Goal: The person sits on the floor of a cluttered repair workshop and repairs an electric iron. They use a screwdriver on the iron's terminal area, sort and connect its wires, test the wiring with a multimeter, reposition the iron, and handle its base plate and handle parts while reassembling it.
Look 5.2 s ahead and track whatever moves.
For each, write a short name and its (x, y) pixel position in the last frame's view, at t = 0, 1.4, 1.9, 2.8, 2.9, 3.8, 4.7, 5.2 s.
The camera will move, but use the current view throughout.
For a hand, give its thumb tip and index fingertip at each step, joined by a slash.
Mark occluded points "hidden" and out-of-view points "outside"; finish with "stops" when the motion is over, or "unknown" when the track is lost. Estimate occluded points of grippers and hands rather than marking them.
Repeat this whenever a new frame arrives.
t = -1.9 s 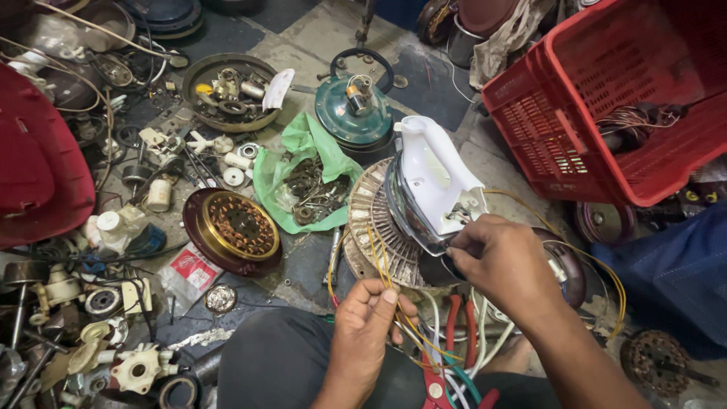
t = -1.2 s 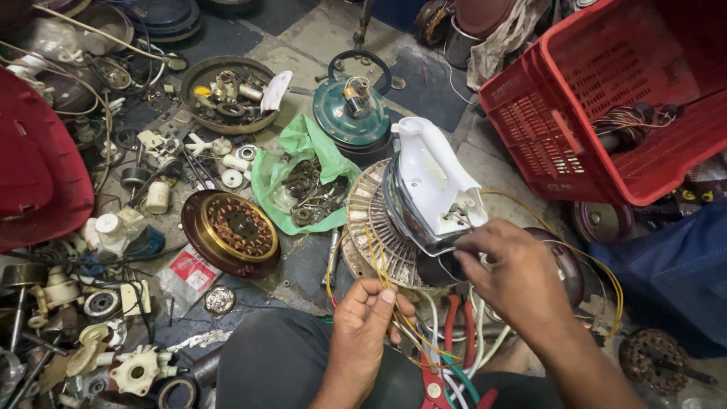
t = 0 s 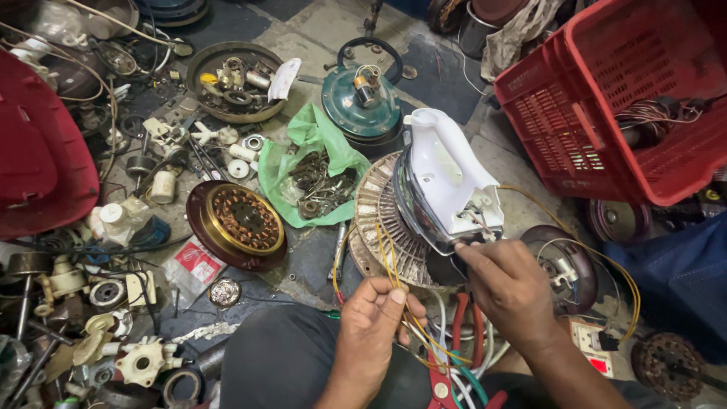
right hand: (472, 267)/(460, 247) (478, 271)/(473, 245) (477, 264)/(479, 247) (472, 262)/(475, 250) (472, 264)/(474, 252) (493, 283)/(506, 262) (473, 261)/(481, 254) (468, 258)/(482, 254)

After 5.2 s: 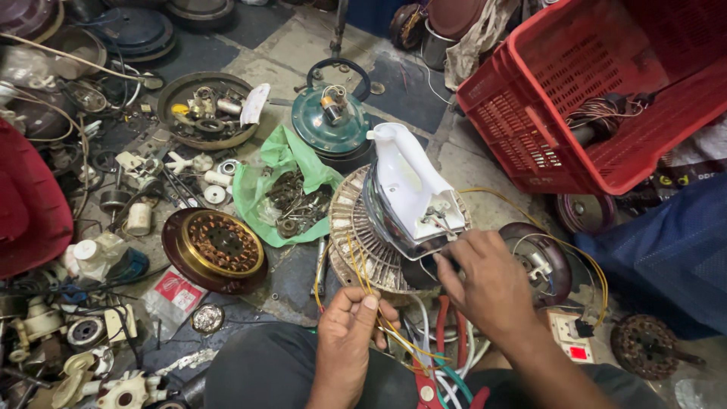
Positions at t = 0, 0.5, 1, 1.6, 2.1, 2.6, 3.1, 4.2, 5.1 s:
yellow test lead wires: (369, 292) (370, 292) (373, 295) (403, 302) (332, 273) stops
left hand: (371, 299)/(379, 300) (372, 299)/(379, 299) (379, 304)/(384, 305) (406, 322)/(411, 317) (336, 287)/(337, 281) (333, 285)/(334, 280) stops
right hand: (437, 262)/(449, 256) (437, 264)/(443, 253) (466, 297)/(474, 278) (523, 305)/(517, 287) (506, 289)/(503, 268) (503, 289)/(500, 268) (511, 288)/(511, 268) (514, 290)/(513, 272) (503, 294)/(501, 273)

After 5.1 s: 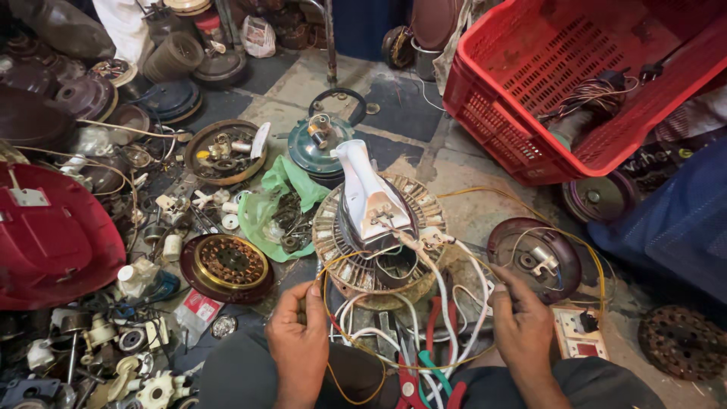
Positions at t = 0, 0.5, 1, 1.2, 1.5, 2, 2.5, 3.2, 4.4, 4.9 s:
yellow test lead wires: (320, 276) (367, 306) (455, 286) (453, 285) (474, 294) (409, 331) (262, 298) (300, 274) (312, 266) (314, 267)
white power plug with cord: hidden hidden hidden hidden hidden hidden hidden hidden (628, 334) (589, 330)
left hand: (315, 291)/(319, 286) (383, 328)/(384, 325) (459, 294)/(457, 292) (457, 290)/(456, 291) (478, 304)/(476, 304) (410, 347)/(406, 344) (258, 297)/(258, 298) (285, 272)/(265, 266) (270, 285)/(266, 279) (272, 287)/(267, 282)
right hand: (497, 291)/(494, 269) (510, 287)/(509, 266) (506, 284)/(504, 264) (504, 284)/(502, 266) (520, 295)/(523, 275) (459, 380)/(462, 370) (570, 319)/(590, 328) (547, 251)/(565, 213) (628, 317)/(635, 330) (595, 312)/(627, 352)

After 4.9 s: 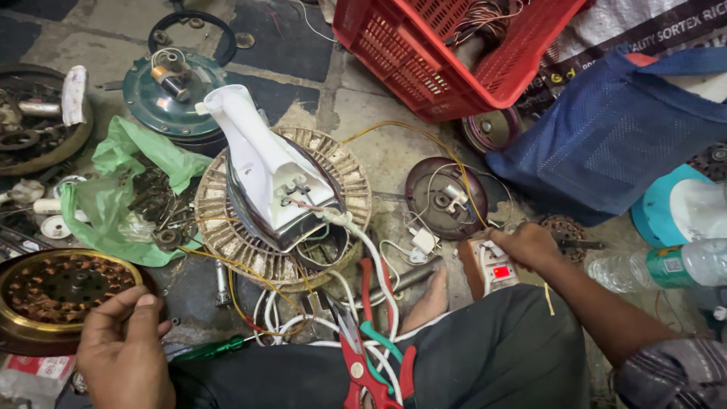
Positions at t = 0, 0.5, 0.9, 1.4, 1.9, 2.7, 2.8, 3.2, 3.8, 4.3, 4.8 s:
yellow test lead wires: (204, 257) (199, 257) (211, 258) (206, 234) (212, 226) (204, 216) (206, 215) (208, 214) (214, 240) (213, 240) (205, 217)
white electric iron: (276, 173) (276, 173) (276, 173) (285, 157) (303, 167) (300, 167) (301, 166) (301, 164) (297, 168) stops
left hand: (149, 298)/(139, 293) (151, 299)/(143, 292) (143, 281)/(135, 274) (163, 226)/(161, 225) (171, 224)/(171, 222) (170, 227)/(168, 224) stops
right hand: (490, 232)/(514, 259) (474, 241)/(506, 265) (509, 178)/(518, 183) (260, 116)/(230, 83) (241, 100)/(252, 90) (240, 87)/(250, 81) (241, 86)/(252, 80) (261, 117)/(249, 93) (248, 113)/(245, 99) (247, 90)/(254, 78) (249, 121)/(257, 108)

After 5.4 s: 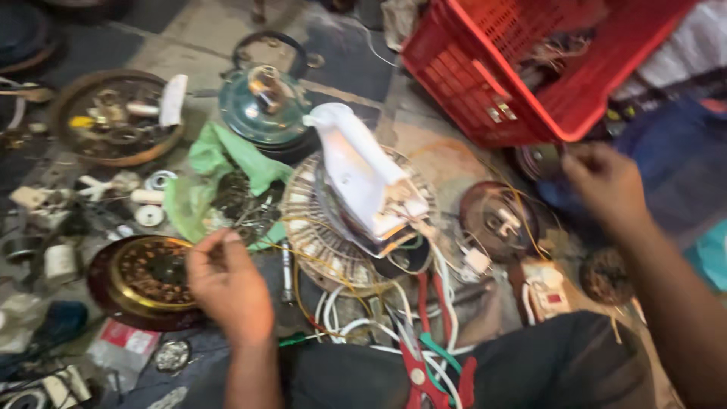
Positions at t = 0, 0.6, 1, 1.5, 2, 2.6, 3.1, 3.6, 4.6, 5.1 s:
white power plug with cord: (536, 276) (528, 275) (525, 272) (527, 270) (553, 251) (531, 247) stops
left hand: (232, 236)/(227, 233) (217, 241)/(211, 239) (227, 235)/(222, 233) (231, 232)/(227, 230) (237, 229)/(234, 227) (244, 229)/(243, 228) stops
right hand: (558, 166)/(561, 160) (521, 292)/(526, 264) (523, 284)/(526, 260) (522, 282)/(525, 262) (535, 260)/(548, 225) (491, 284)/(488, 267) stops

